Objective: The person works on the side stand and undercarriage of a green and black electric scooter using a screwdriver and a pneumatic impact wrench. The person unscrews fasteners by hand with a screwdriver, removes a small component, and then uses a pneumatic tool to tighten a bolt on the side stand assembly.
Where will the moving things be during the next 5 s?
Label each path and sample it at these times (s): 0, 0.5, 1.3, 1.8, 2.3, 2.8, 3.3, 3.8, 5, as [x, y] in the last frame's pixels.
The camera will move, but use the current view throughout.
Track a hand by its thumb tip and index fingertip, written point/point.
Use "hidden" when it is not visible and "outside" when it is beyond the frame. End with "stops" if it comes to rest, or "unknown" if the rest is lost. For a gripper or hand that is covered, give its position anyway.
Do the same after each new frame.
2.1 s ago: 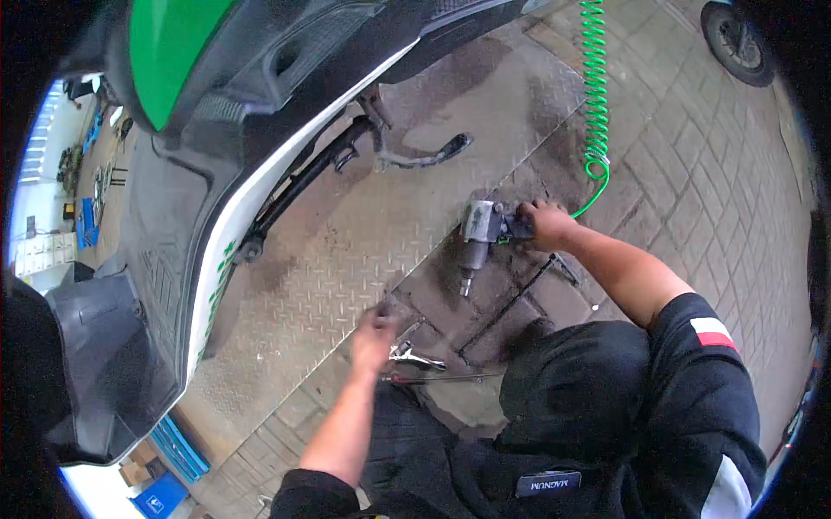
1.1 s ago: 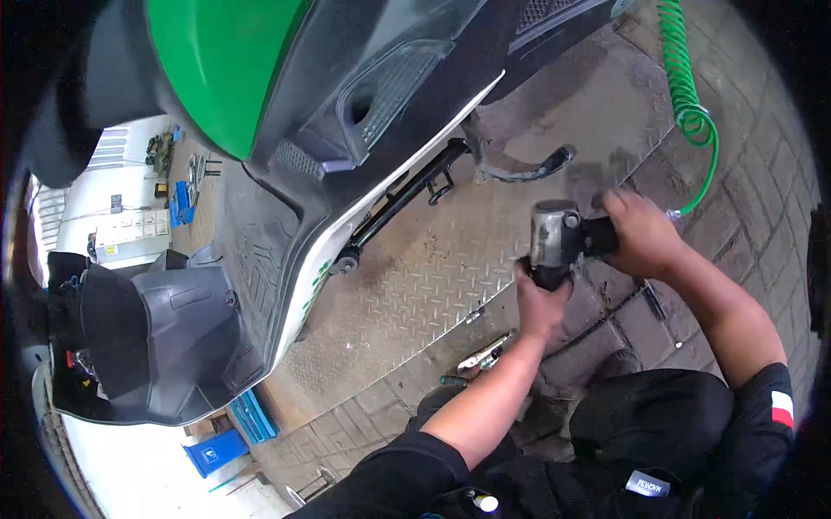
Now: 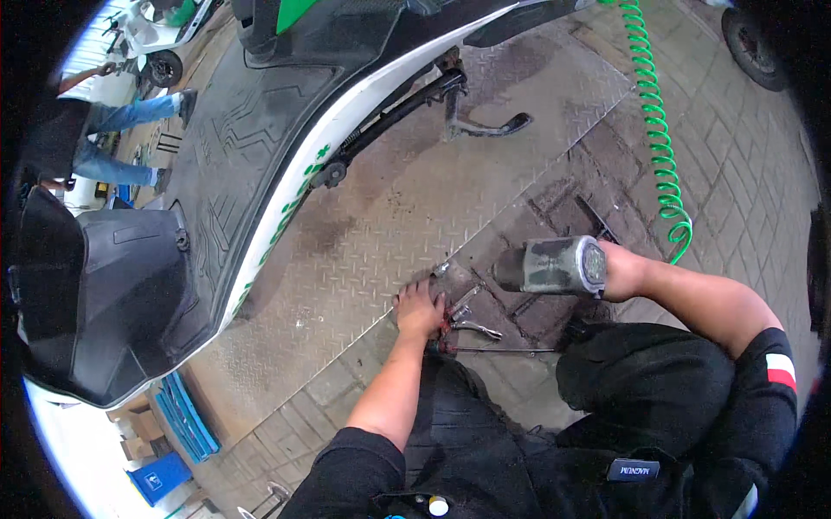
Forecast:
pneumatic impact wrench: [558, 266] [535, 309] [537, 315] [528, 314] [505, 300] [430, 250] [421, 229] [408, 234] [413, 217]
green coiled air hose: [656, 130] [648, 102] [640, 78] [634, 71] [625, 58] [630, 62] [618, 58] [616, 73] [607, 56]
dark metal socket: [441, 269] [443, 270] [443, 267] [439, 272] [413, 255] [346, 188] [339, 179] [336, 178] [327, 178]
left hand: [444, 297]/[426, 282] [452, 271]/[442, 257] [430, 257]/[438, 245] [437, 261]/[440, 248] [415, 241]/[422, 226] [364, 194]/[366, 182] [353, 181]/[346, 170] [349, 186]/[374, 181] [366, 175]/[372, 181]
right hand: [578, 288]/[570, 278] [582, 300]/[561, 277] [572, 292]/[549, 273] [564, 288]/[541, 273] [540, 272]/[519, 254] [477, 256]/[449, 217] [472, 238]/[445, 197] [454, 259]/[439, 215] [458, 229]/[441, 196]

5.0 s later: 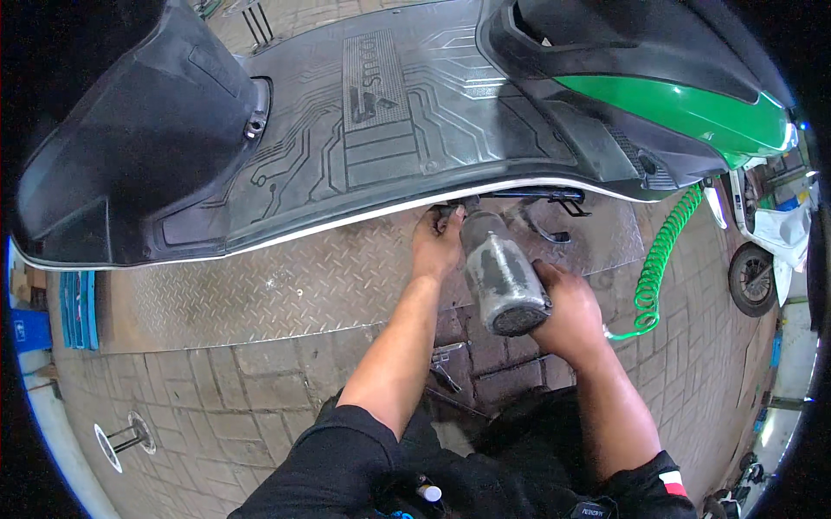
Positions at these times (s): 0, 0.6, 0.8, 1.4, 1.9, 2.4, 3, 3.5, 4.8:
pneumatic impact wrench: [504, 279] [510, 270] [515, 267] [516, 319] [499, 360] hidden hidden hidden hidden
green coiled air hose: [662, 253] [663, 255] [667, 257] [687, 262] [661, 261] [707, 214] stops
black scooter side stand: [530, 195] [530, 195] [530, 195] [530, 195] hidden hidden hidden [500, 229] [463, 238]
left hand: [460, 209]/[452, 214] [457, 207]/[437, 201] [460, 211]/[442, 203] [454, 207]/[443, 193] [440, 268]/[429, 244] [430, 136]/[387, 114] [436, 142]/[399, 114] [441, 146]/[403, 115] [444, 145]/[407, 117]
right hand: [534, 309]/[536, 280] [525, 300]/[528, 274] [526, 298]/[531, 273] [557, 336]/[551, 310] [517, 364]/[516, 356] [529, 254]/[531, 253] [520, 230]/[520, 231] [503, 256]/[499, 253] [463, 289]/[466, 296]

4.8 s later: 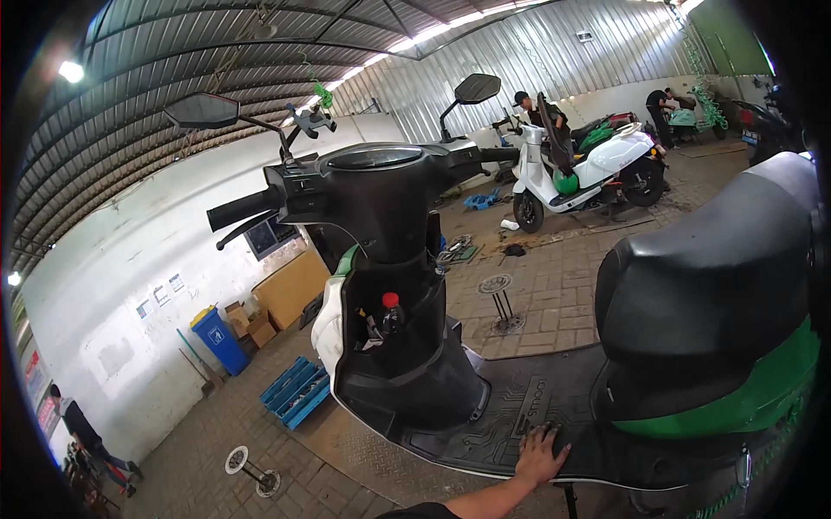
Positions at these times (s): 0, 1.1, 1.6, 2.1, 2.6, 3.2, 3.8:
black scooter side stand: [570, 501] [583, 499] [557, 497] [555, 498] [549, 503] hidden hidden
right hand: outside [612, 501]/[617, 496] [589, 516]/[595, 509] outside/[586, 514] outside [618, 506]/[630, 494] [619, 497]/[628, 494]

